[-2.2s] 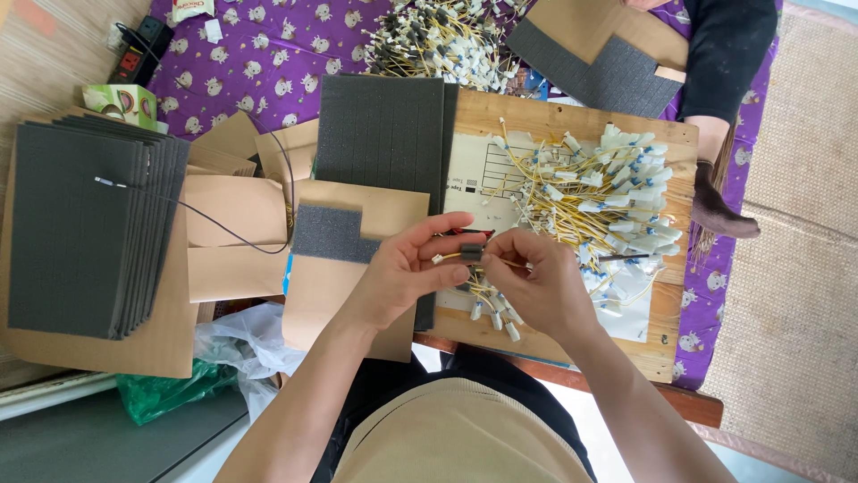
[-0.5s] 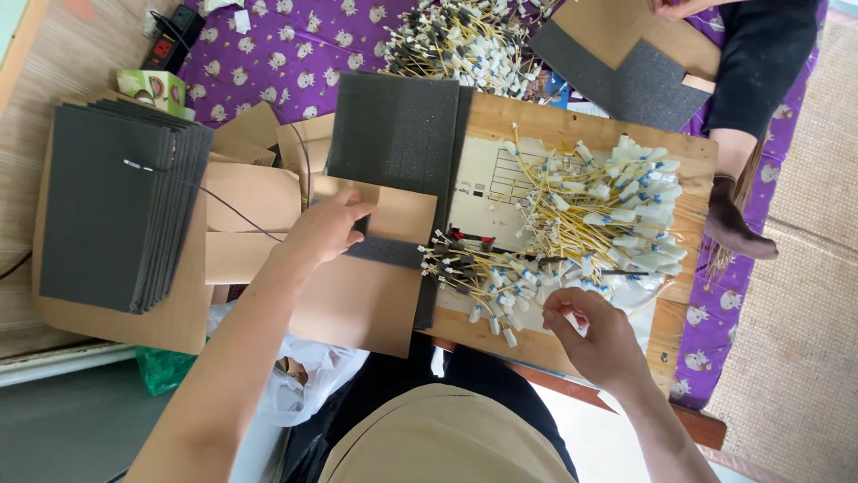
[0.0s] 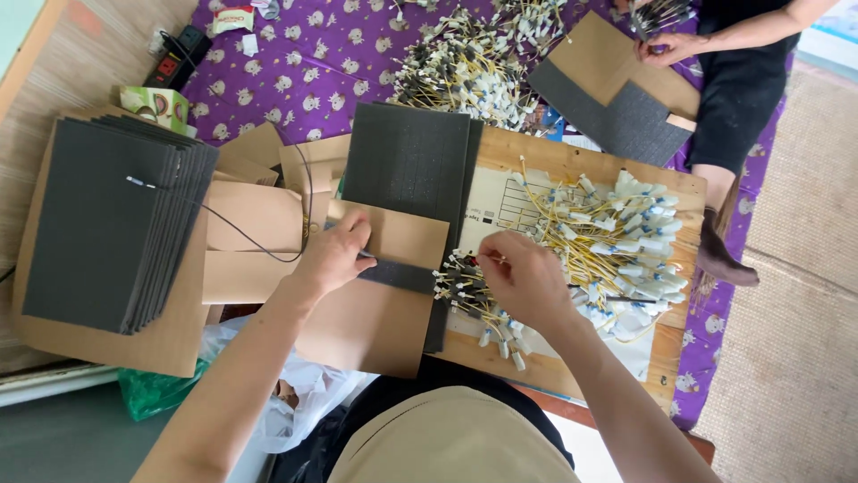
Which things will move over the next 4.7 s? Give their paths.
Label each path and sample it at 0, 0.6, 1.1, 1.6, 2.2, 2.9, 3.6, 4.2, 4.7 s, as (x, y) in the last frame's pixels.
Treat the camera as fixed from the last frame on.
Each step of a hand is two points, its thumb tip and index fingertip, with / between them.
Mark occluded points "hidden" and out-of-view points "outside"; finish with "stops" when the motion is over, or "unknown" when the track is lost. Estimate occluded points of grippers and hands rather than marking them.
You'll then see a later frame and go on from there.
yellow wire with white connectors: (491, 258) (491, 264) (495, 267) (497, 267) (497, 268) (500, 275) (492, 290) (498, 297) (502, 291)
small dark grey foam strip: (365, 254) (440, 265) (479, 271) (482, 269) (479, 272) (487, 279) (476, 283) (483, 294) hidden
left hand: (372, 266)/(358, 248) (443, 273)/(428, 245) (483, 276)/(476, 277) (485, 272)/(477, 276) (493, 289)/(491, 312) (481, 268)/(494, 265) (454, 253)/(472, 257) (484, 311)/(489, 254) (489, 293)/(496, 283)
right hand: (482, 260)/(480, 256) (493, 266)/(488, 262) (499, 271)/(495, 264) (500, 270)/(497, 264) (499, 268)/(494, 267) (502, 278)/(506, 283) (490, 291)/(488, 295) (499, 301)/(493, 313) (579, 306)/(568, 287)

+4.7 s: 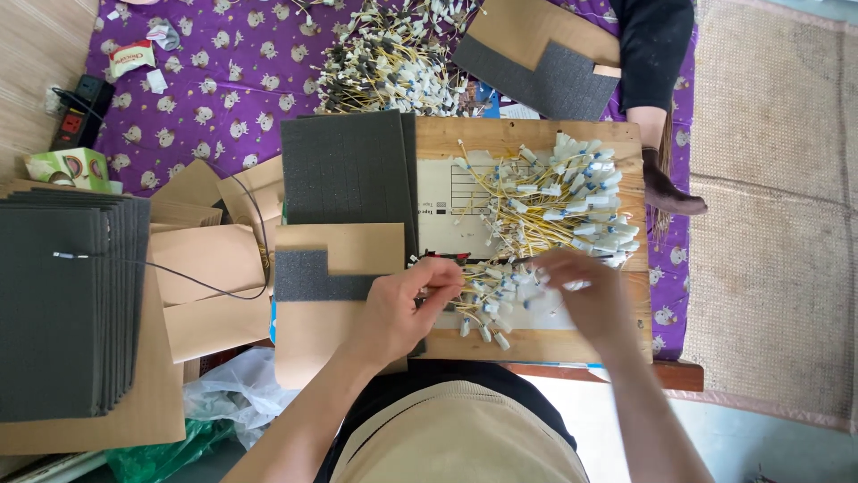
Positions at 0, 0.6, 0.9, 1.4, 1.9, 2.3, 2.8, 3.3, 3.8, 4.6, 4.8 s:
yellow wire with white connectors: hidden hidden (605, 297) (643, 274) (441, 257) (455, 255) (463, 261) (451, 264) (451, 257) stops
small dark grey foam strip: hidden hidden hidden hidden (311, 273) (326, 255) (426, 266) (384, 250) (386, 237) (393, 234) (392, 233)
left hand: (458, 288)/(462, 277) (339, 271)/(344, 247) (324, 288)/(329, 258) (323, 285)/(325, 243) (326, 286)/(300, 267) (334, 268)/(316, 259) (424, 277)/(422, 272) (391, 259)/(382, 250) (407, 252)/(383, 238) (421, 252)/(393, 233) (418, 252)/(391, 231)
right hand: (550, 278)/(536, 262) (611, 281)/(620, 279) (614, 284)/(610, 281) (646, 240)/(655, 232) (449, 256)/(437, 257) (459, 255)/(453, 255) (470, 268)/(450, 254) (503, 290)/(478, 227) (489, 271)/(455, 250) (468, 264)/(452, 247) (455, 260)/(445, 248)

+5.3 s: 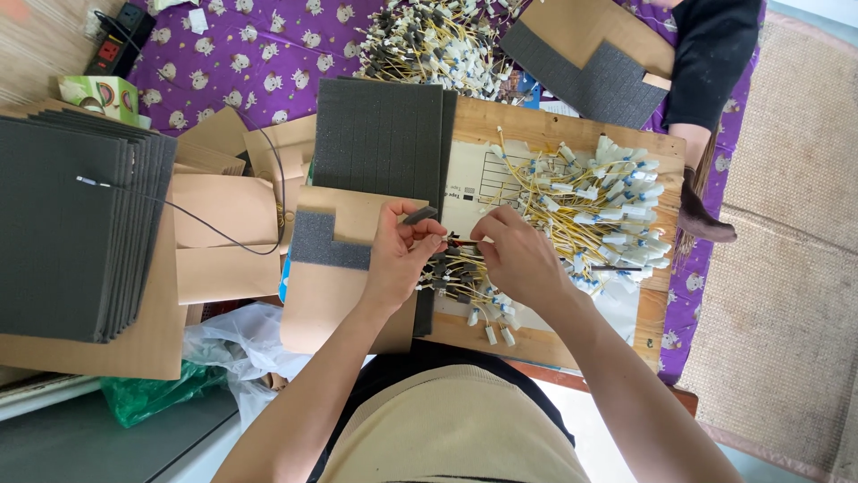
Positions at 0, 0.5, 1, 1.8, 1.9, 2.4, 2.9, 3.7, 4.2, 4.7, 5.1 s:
yellow wire with white connectors: (476, 243) (477, 243) (482, 245) (486, 246) (486, 244) (495, 267) (496, 270) (495, 274) (498, 278) (469, 249) (465, 257)
small dark grey foam strip: (420, 216) (444, 258) (470, 251) (472, 250) (472, 251) (478, 258) (474, 271) (471, 267) (473, 272) hidden hidden
left hand: (440, 238)/(419, 213) (457, 267)/(447, 260) (474, 258)/(466, 256) (478, 254)/(481, 283) (477, 264)/(483, 290) (464, 238)/(479, 251) (464, 256)/(475, 262) (459, 253)/(469, 224) (465, 263)/(474, 231) (447, 247)/(442, 222) (435, 250)/(427, 223)
right hand: (480, 246)/(477, 243) (484, 249)/(477, 242) (485, 250)/(480, 242) (487, 245)/(487, 243) (486, 242)/(488, 240) (491, 272)/(494, 271) (492, 272)/(496, 269) (489, 276)/(489, 274) (492, 281)/(494, 279) (517, 280)/(497, 268) (525, 295)/(517, 268)

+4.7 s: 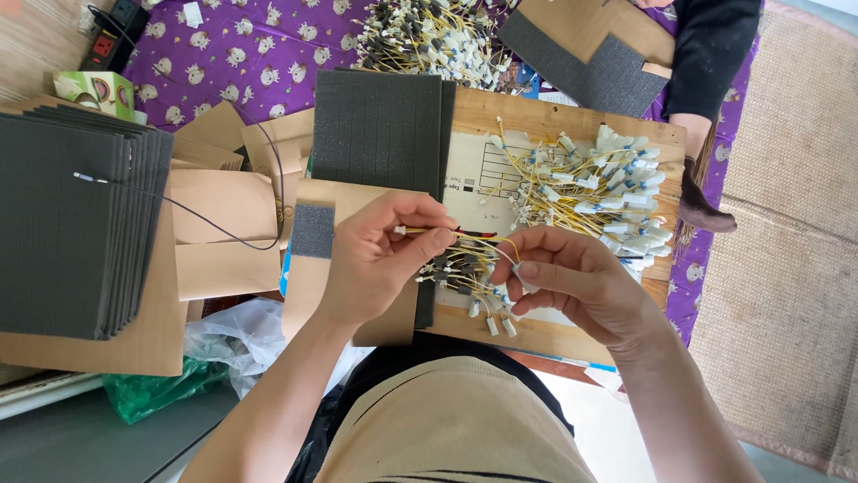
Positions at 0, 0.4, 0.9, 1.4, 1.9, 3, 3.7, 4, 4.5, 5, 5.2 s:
yellow wire with white connectors: (472, 237) (468, 246) (494, 257) hidden hidden hidden hidden hidden hidden hidden hidden
yellow wire with white connectors: hidden hidden hidden hidden hidden hidden (527, 198) (473, 214) (493, 232) (482, 232) (479, 233)
small dark grey foam strip: hidden hidden hidden hidden hidden (321, 232) (307, 207) (337, 201) (396, 226) (394, 230) (410, 233)
left hand: (450, 236)/(445, 210) (437, 238)/(429, 211) (508, 268)/(482, 254) (489, 278)/(482, 279) (449, 271)/(446, 266) (322, 243)/(309, 223) (321, 226)/(302, 205) (335, 212)/(322, 208) (396, 231)/(391, 218) (391, 236)/(386, 227) (409, 238)/(403, 229)
right hand: (521, 268)/(500, 256) (528, 283)/(520, 256) (522, 272)/(533, 246) (548, 264)/(534, 236) (511, 163)/(513, 151) (517, 177)/(516, 180) (541, 188)/(565, 120) (479, 224)/(467, 210) (502, 238)/(495, 230) (497, 241)/(486, 236) (490, 233)/(480, 234)

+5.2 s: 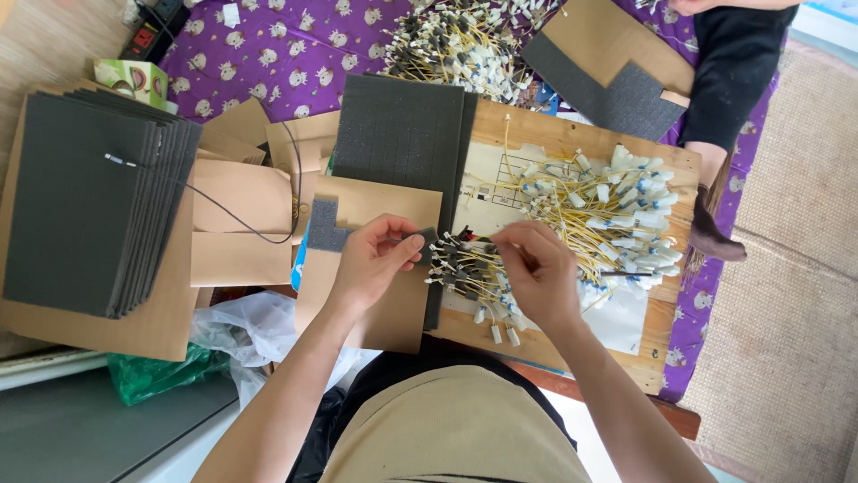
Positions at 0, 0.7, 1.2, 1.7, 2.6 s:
yellow wire with white connectors: (491, 240) (495, 241) (495, 243) (495, 246) (502, 258)
small dark grey foam strip: (424, 236) (456, 253) (482, 250) (483, 253) (487, 267)
left hand: (422, 240)/(416, 231) (450, 259)/(448, 250) (477, 255)/(472, 255) (489, 236)/(477, 249) (490, 277)/(487, 246)
right hand: (502, 240)/(492, 241) (503, 247)/(496, 237) (499, 248)/(490, 237) (500, 256)/(490, 241) (510, 265)/(505, 264)

